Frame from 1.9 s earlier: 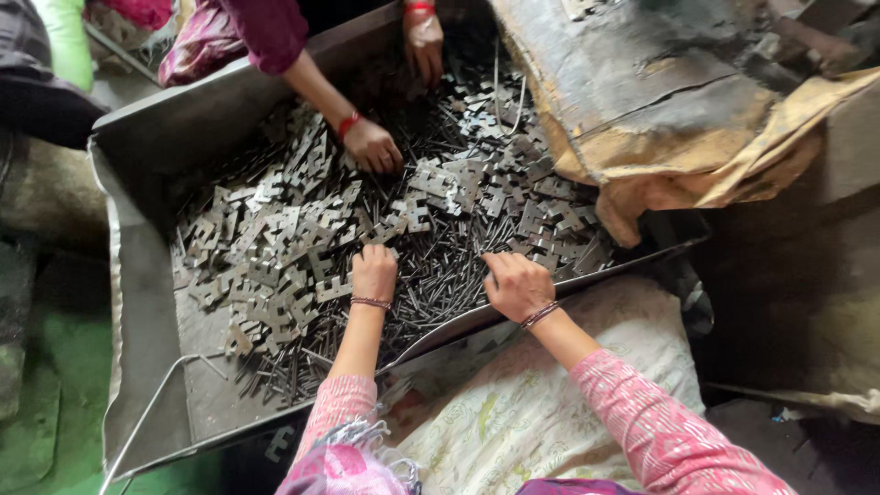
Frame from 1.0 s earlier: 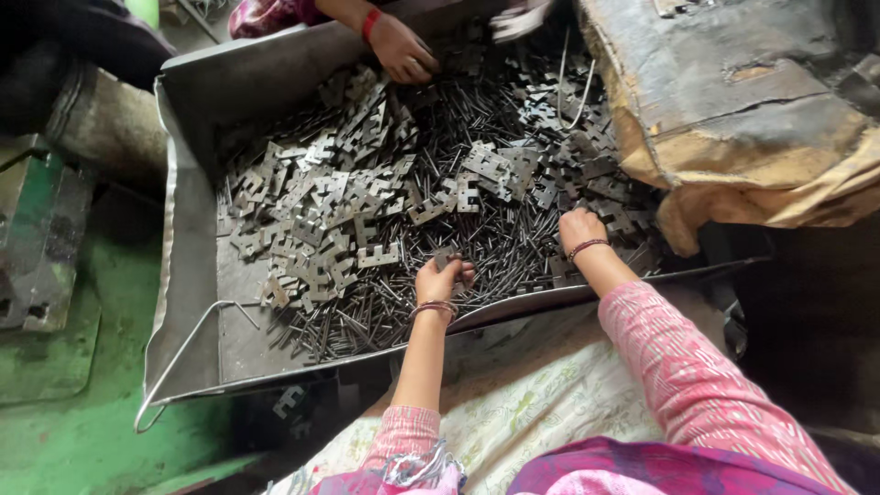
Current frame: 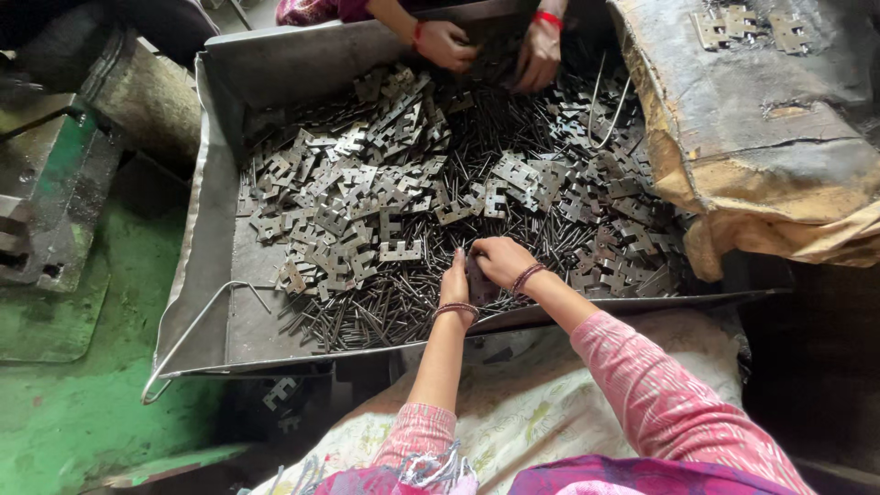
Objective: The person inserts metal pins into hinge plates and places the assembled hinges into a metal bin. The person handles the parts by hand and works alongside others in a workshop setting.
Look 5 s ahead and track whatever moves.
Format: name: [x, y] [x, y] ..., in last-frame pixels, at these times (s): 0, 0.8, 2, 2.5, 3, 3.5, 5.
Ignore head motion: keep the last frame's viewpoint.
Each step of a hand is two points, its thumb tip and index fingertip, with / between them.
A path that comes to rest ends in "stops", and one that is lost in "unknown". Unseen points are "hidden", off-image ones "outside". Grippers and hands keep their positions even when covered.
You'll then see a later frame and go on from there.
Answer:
bent U-shaped wire hook: [193, 330] [193, 330] [190, 343] [142, 300] [497, 231] [494, 279] [591, 223]
notched metal hinge plate: [472, 278] [475, 256] hidden [817, 108] [817, 108] hidden hidden
notched metal hinge plate: [483, 279] [483, 260] hidden [828, 108] [828, 108] hidden hidden
left hand: [458, 251]/[478, 258] [474, 256]/[483, 249] [206, 320]/[197, 326] [92, 316]/[89, 324] [430, 233]/[432, 231] [456, 302]/[472, 282] [603, 243]/[629, 218]
right hand: [480, 255]/[476, 253] [490, 281]/[493, 251] [705, 176]/[691, 159] [615, 273]/[611, 254] [595, 278]/[597, 269] [596, 278]/[600, 272] [605, 290]/[614, 296]

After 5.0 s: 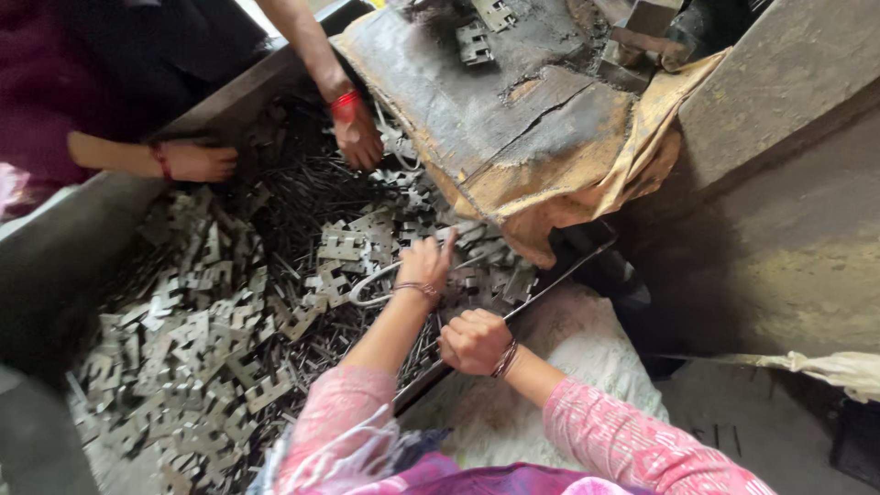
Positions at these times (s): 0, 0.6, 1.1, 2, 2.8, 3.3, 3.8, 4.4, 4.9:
bent U-shaped wire hook: [406, 272] [401, 262] [410, 255] [402, 241] [338, 274] [313, 257] [440, 246] [342, 276] [298, 296]
left hand: [441, 266]/[449, 231] [440, 260]/[463, 224] [455, 243]/[472, 221] [442, 213]/[436, 194] [347, 266]/[367, 228] [327, 265]/[319, 209] [508, 244]/[517, 226] [362, 263]/[400, 233] [304, 281]/[313, 232]

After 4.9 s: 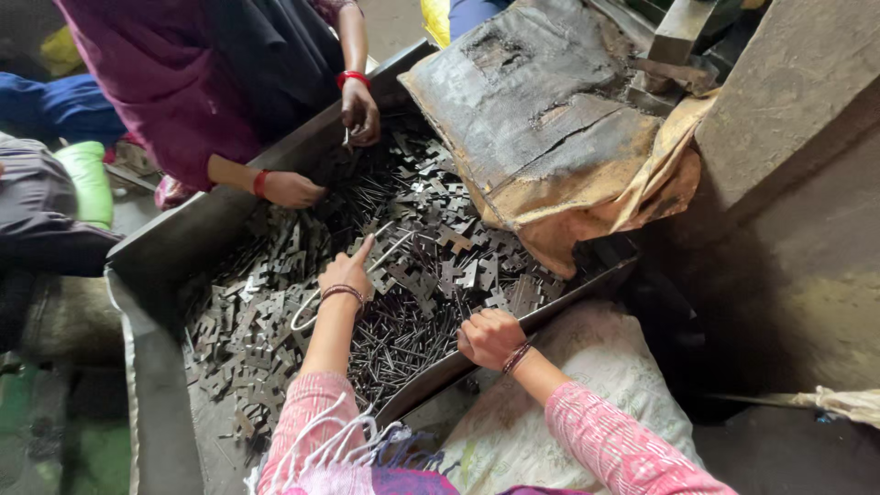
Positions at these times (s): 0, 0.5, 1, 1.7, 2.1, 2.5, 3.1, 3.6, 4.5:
bent U-shaped wire hook: [351, 279] [184, 395] outside outside outside outside stops
left hand: [358, 271]/[370, 230] [217, 367]/[204, 307] outside outside outside [262, 404]/[266, 387] [306, 355]/[302, 348] [370, 329]/[368, 325] [365, 346]/[357, 337]
right hand: [461, 331]/[475, 335] [451, 326]/[464, 331] [442, 326]/[459, 327] [433, 319]/[448, 320] [428, 324]/[437, 323] [427, 325]/[434, 326] [429, 329]/[433, 330] [430, 331]/[436, 331] [412, 271]/[416, 258]

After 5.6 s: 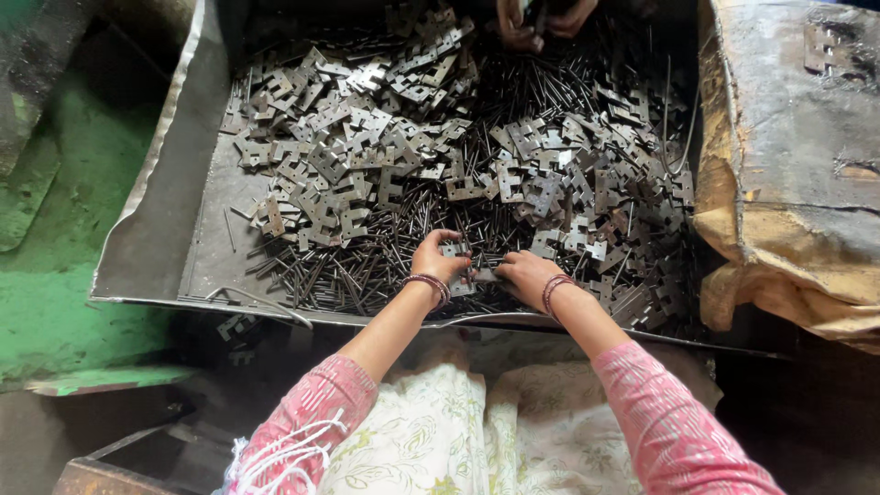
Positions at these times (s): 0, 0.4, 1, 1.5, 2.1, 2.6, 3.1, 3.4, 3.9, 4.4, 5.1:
notched metal hinge plate: [458, 267] [461, 269] [463, 271] [459, 259] [463, 254] [634, 192] [711, 191] [760, 191] [846, 190] [846, 190] hidden
notched metal hinge plate: [490, 274] [499, 272] [503, 245] [466, 256] [470, 257] [643, 192] [720, 191] [768, 191] [853, 190] [853, 190] hidden
left hand: [470, 261]/[459, 237] [464, 247]/[465, 235] [461, 243]/[463, 237] [447, 227]/[469, 234] [461, 246]/[468, 231] [415, 232]/[418, 216] [342, 222]/[364, 205] [343, 230]/[362, 215] [417, 246]/[420, 243] [480, 291]/[511, 283] [472, 285]/[469, 285]
right hand: [510, 287]/[502, 275] [515, 284]/[507, 269] [505, 259]/[501, 238] [465, 274]/[465, 250] [471, 277]/[479, 247] [645, 218]/[654, 190] [781, 213]/[787, 194] [726, 228]/[727, 205] [564, 290]/[565, 266] stops

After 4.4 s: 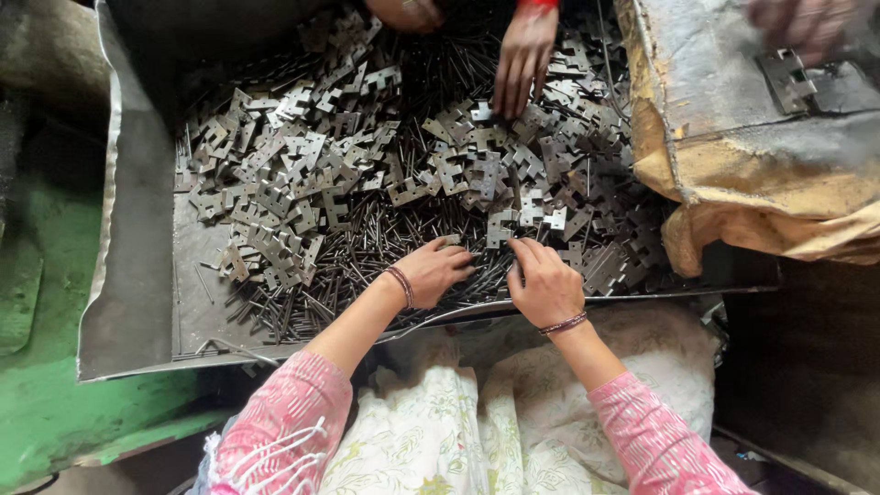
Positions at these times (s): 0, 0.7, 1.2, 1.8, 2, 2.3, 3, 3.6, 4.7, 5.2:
notched metal hinge plate: hidden [444, 277] [425, 253] [440, 264] [438, 260] [436, 264] [430, 250] [427, 244] [429, 237] hidden
notched metal hinge plate: hidden hidden hidden hidden hidden hidden [494, 172] [496, 175] [431, 238] hidden
left hand: [444, 281]/[473, 265] [436, 277]/[435, 277] [433, 257]/[431, 246] [434, 247]/[443, 249] [432, 244]/[441, 246] [431, 244]/[441, 249] [420, 239]/[432, 232] [418, 242]/[426, 230] [425, 243]/[432, 229] [276, 217]/[275, 205]
right hand: [515, 265]/[514, 240] [513, 266]/[513, 240] [510, 262]/[507, 242] [458, 243]/[450, 236] [458, 243]/[448, 235] [445, 253]/[433, 246] [487, 210]/[496, 186] [493, 210]/[496, 204] [428, 259]/[430, 219] unknown

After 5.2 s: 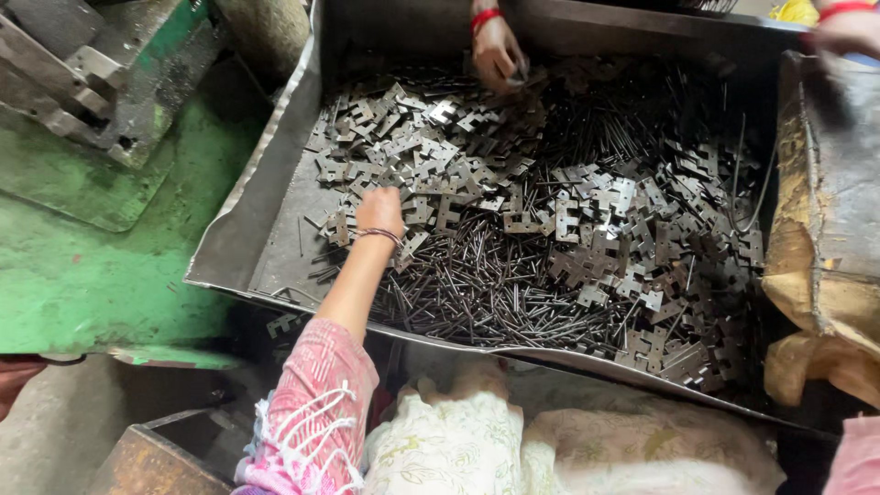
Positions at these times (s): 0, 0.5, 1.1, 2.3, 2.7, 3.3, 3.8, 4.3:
notched metal hinge plate: hidden hidden [445, 205] [488, 243] [505, 268] [533, 307] [515, 298] [519, 293]
thin metal pin: hidden hidden hidden hidden hidden [560, 307] [537, 295] [527, 289]
left hand: [392, 211]/[394, 201] [405, 209]/[394, 188] [452, 219]/[437, 194] [493, 274]/[509, 271] [492, 272]/[490, 272] [544, 300]/[545, 291] [518, 294]/[516, 273] [516, 282]/[515, 265]

